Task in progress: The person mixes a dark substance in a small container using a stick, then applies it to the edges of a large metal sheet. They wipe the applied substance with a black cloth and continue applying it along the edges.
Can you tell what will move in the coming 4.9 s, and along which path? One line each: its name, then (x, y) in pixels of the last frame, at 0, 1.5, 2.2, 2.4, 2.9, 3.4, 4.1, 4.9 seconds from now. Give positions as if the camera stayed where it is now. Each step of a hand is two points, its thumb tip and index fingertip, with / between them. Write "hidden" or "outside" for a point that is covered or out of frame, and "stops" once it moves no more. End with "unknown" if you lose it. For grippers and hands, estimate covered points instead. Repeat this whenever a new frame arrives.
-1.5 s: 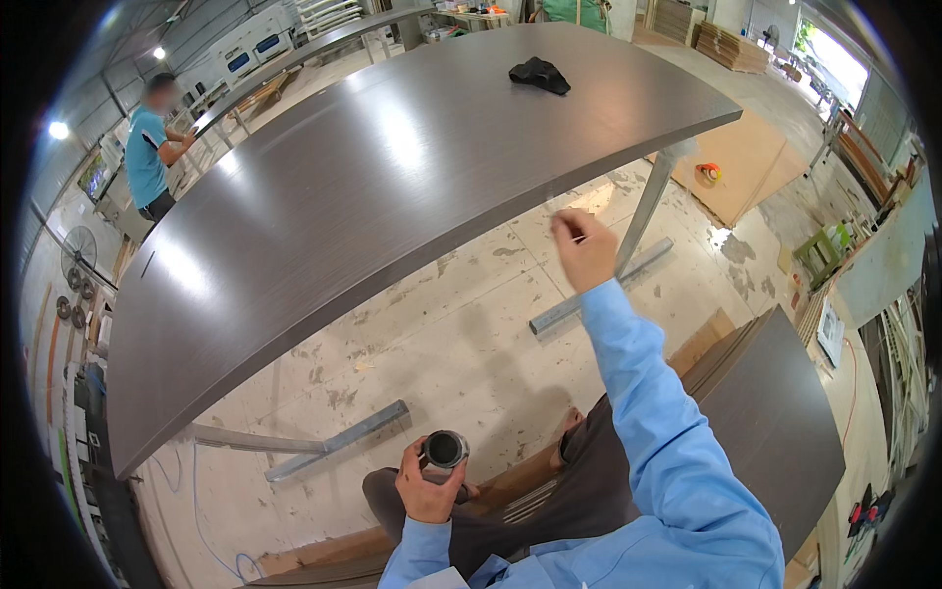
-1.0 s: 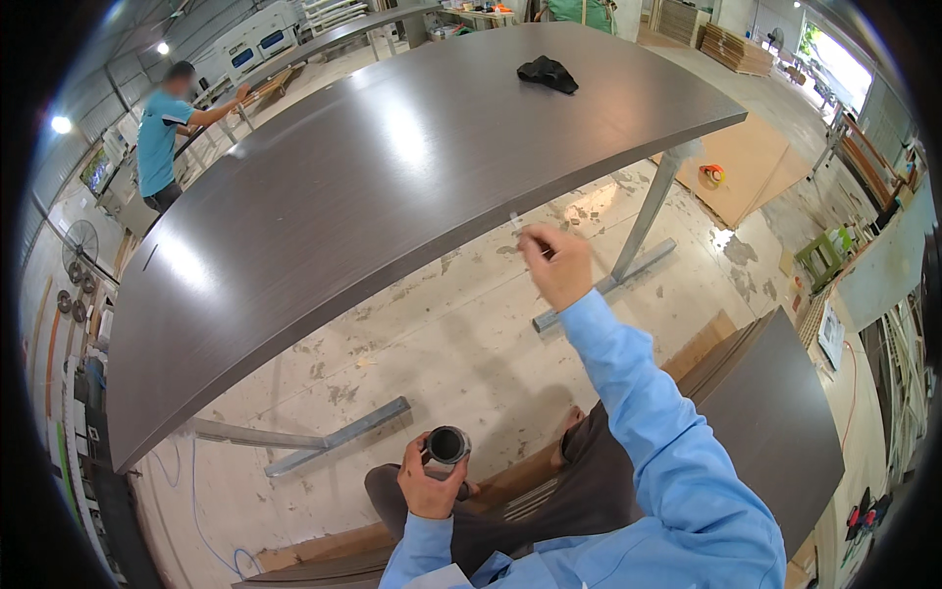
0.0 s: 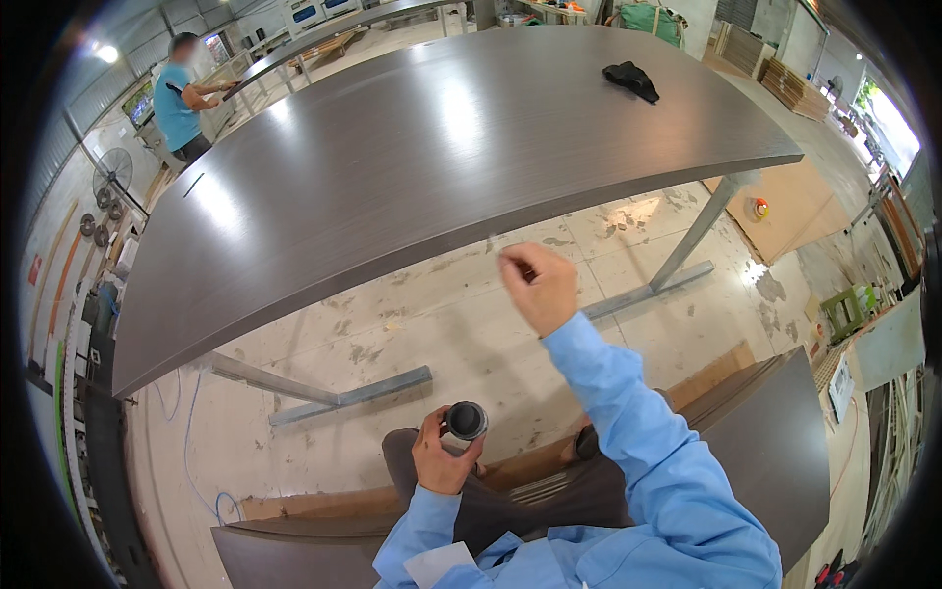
small jar of dark paste: (464, 426) (386, 448) (369, 451) (371, 449) (385, 432) (405, 415) (426, 407) (433, 401)
thin applicator stick: (497, 247) (400, 279) (416, 265) (404, 276) (534, 232) (678, 204) (627, 205) (569, 122)
left hand: (480, 435)/(448, 408) (404, 455)/(370, 436) (387, 459)/(354, 440) (390, 454)/(357, 434) (404, 439)/(372, 418) (425, 426)/(393, 400) (445, 418)/(413, 389) (461, 408)/(429, 379)
right hand: (508, 258)/(506, 256) (403, 293)/(402, 287) (406, 289)/(402, 285) (427, 291)/(423, 286) (537, 245)/(534, 244) (683, 207)/(679, 209) (625, 227)/(626, 225) (617, 90)/(621, 88)

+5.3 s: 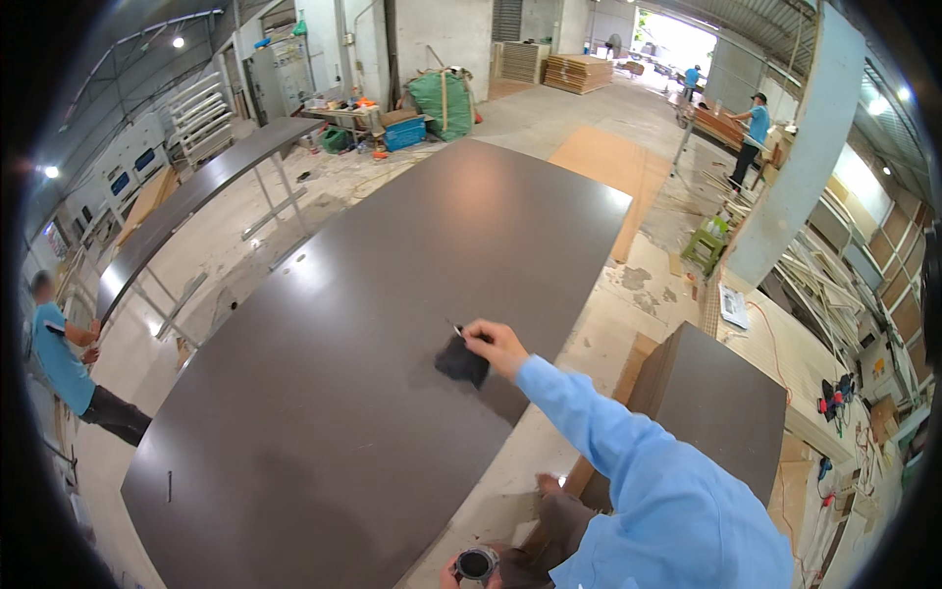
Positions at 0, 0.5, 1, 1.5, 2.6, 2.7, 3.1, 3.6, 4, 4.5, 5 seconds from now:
small jar of dark paste: (474, 568) outside outside outside outside outside outside outside outside outside outside
thin applicator stick: (458, 328) (416, 443) outside hidden outside (454, 588) (448, 524) (423, 548) (417, 558) (401, 577) outside
black cloth: (462, 362) (431, 476) outside outside outside outside (450, 540) (435, 555) (425, 574) outside outside
left hand: (497, 565)/(461, 556) outside outside outside outside outside outside outside outside outside outside
right hand: (465, 341)/(464, 339) (427, 453)/(421, 450) outside outside outside outside/(457, 585) (456, 532)/(456, 526) (438, 547)/(438, 540) (426, 563)/(427, 557) (405, 587)/(404, 583) outside

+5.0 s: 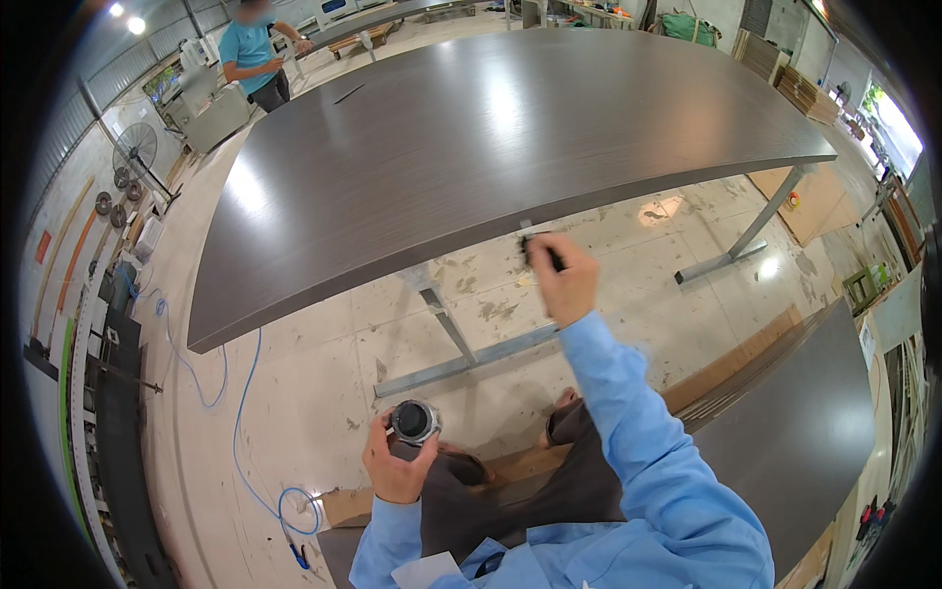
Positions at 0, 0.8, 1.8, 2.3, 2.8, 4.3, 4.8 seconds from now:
small jar of dark paste: (412, 424) (393, 424) (365, 433) (341, 436) (325, 449) (317, 466) (316, 467)
thin applicator stick: (525, 227) (561, 218) (503, 237) (399, 274) (453, 259) (338, 301) (372, 294)
black cloth: (536, 252) (558, 251) (497, 279) (402, 312) (434, 315) (340, 355) (368, 347)
left hand: (430, 436)/(397, 411) (411, 436)/(381, 412) (382, 445)/(349, 425) (357, 447)/(326, 430) (344, 458)/(313, 444) (333, 472)/(305, 462) (331, 473)/(303, 465)
right hand: (535, 247)/(536, 243) (569, 239)/(570, 233) (503, 258)/(505, 254) (411, 294)/(412, 289) (451, 273)/(452, 271) (347, 318)/(352, 315) (366, 311)/(371, 307)

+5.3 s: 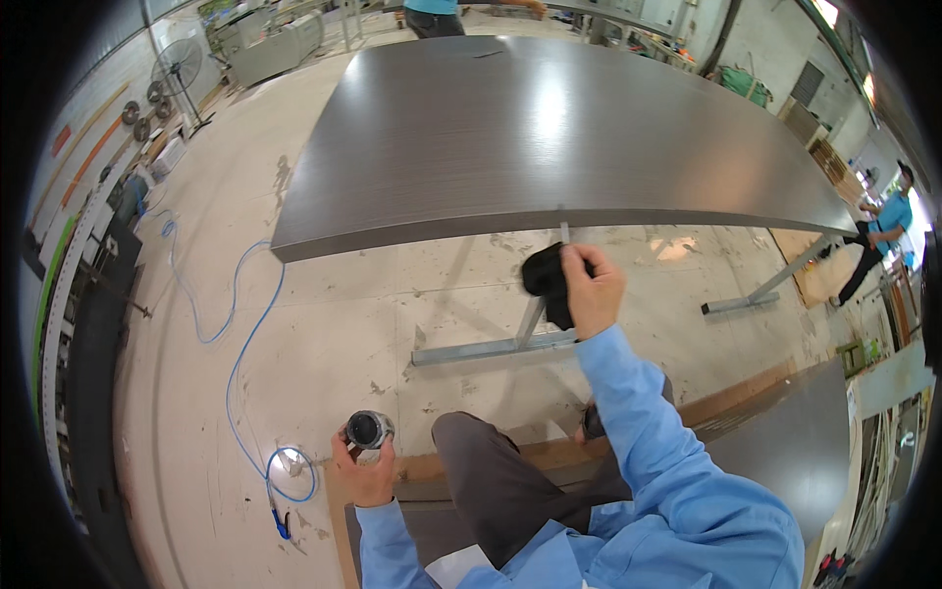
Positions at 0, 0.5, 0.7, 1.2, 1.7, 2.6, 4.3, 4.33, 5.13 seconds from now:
small jar of dark paste: (367, 431) (389, 409) (406, 398) (448, 391) (499, 374) (683, 330) (241, 112) (241, 112) (209, 128)
thin applicator stick: (564, 230) (670, 224) (644, 226) (708, 230) (733, 231) (812, 299) (257, 27) (240, 38) (197, 77)
black cloth: (548, 280) (656, 259) (619, 275) (692, 261) (726, 256) (788, 317) (505, 71) stops
left hand: (388, 440)/(352, 423) (409, 422)/(376, 402) (425, 413)/(393, 391) (468, 406)/(435, 383) (517, 391)/(485, 360) (692, 360)/(683, 304) (244, 125)/(234, 105) (243, 127)/(235, 104) (206, 142)/(212, 117)
right hand: (566, 247)/(563, 248) (669, 238)/(666, 241) (653, 245)/(651, 245) (704, 245)/(701, 245) (735, 247)/(731, 246) (810, 307)/(804, 305) (291, 9)/(285, 6) (274, 19)/(268, 15) (204, 73)/(205, 64)

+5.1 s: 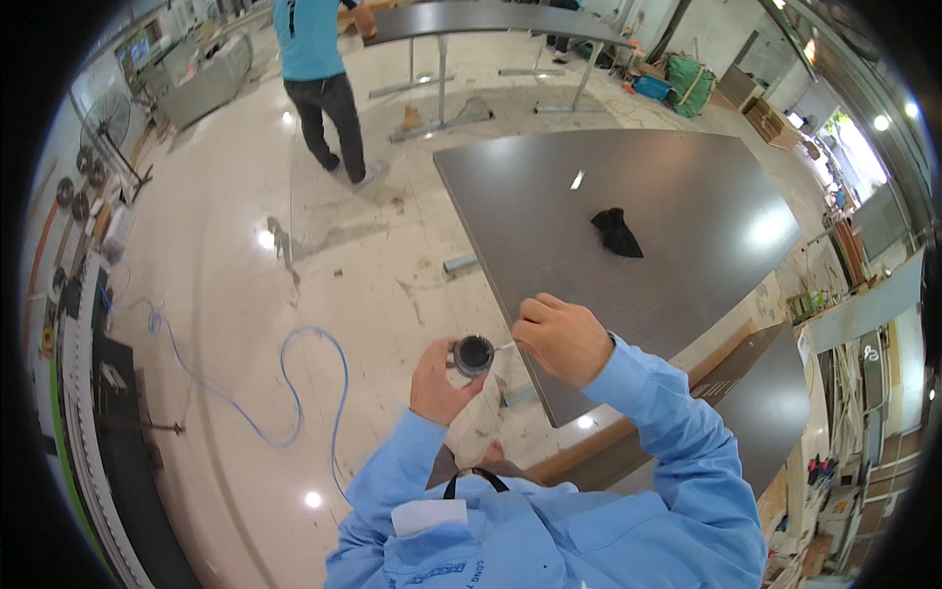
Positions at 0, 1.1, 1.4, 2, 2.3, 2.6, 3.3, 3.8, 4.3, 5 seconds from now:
small jar of dark paste: (471, 356) (445, 381) (451, 394) (449, 420) (448, 420) stops
thin applicator stick: (506, 346) hidden hidden (637, 369) (639, 365) (638, 366) (644, 362) (635, 369) (597, 388) (581, 394)
left hand: (483, 372)/(462, 343) (441, 399)/(450, 364) (446, 413)/(458, 377) (445, 439)/(456, 406) (444, 439)/(455, 405) stops
right hand: (517, 344)/(521, 339) (480, 446)/(486, 446) (539, 469)/(541, 467) (633, 383)/(636, 379) (636, 381)/(638, 375) (634, 381)/(636, 374) (640, 380)/(641, 372) (634, 381)/(635, 376) (606, 395)/(607, 388) (596, 401)/(597, 395)

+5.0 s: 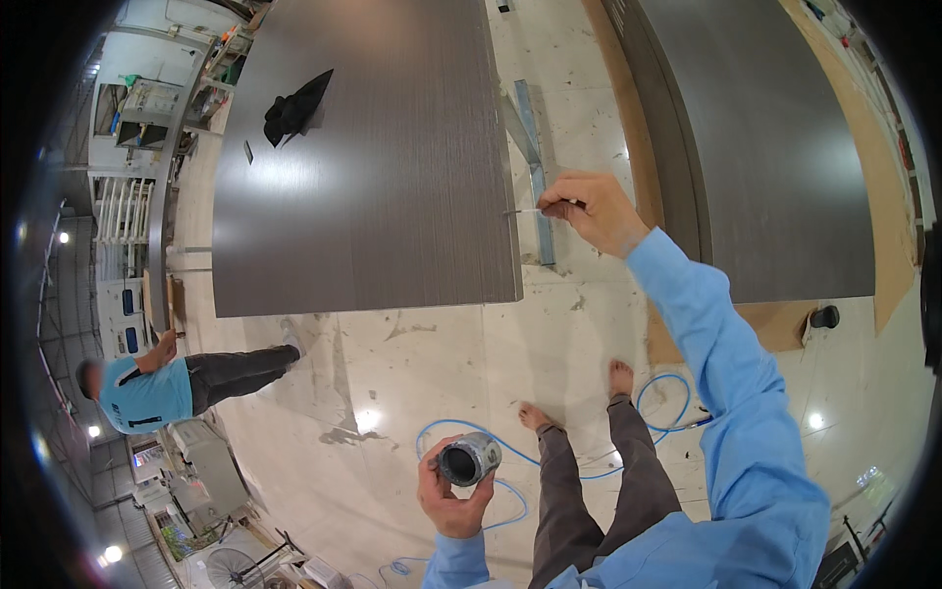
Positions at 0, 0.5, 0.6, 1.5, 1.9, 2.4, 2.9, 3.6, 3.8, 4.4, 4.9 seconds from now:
small jar of dark paste: (465, 459) (467, 461) (466, 462) (468, 460) (466, 455) (461, 454) (444, 462) (429, 468) (432, 465) (426, 464) (421, 463)
thin applicator stick: (524, 211) (520, 147) (525, 161) (531, 227) (532, 256) (542, 312) (540, 312) (525, 317) (537, 306) (556, 299) (553, 307)
left hand: (494, 472)/(448, 442) (495, 473)/(450, 443) (494, 473)/(449, 444) (494, 472)/(451, 442) (492, 470)/(449, 439) (483, 467)/(444, 438) (466, 476)/(427, 446) (452, 481)/(413, 453) (454, 478)/(416, 451) unknown
right hand: (547, 187)/(536, 182) (551, 166)/(545, 160) (547, 169)/(542, 164) (558, 241)/(554, 234) (564, 272)/(561, 267) (566, 303)/(563, 299) (541, 333)/(546, 326) (524, 327)/(527, 320) (536, 326)/(538, 320) (544, 320)/(549, 314) (553, 319)/(558, 312)

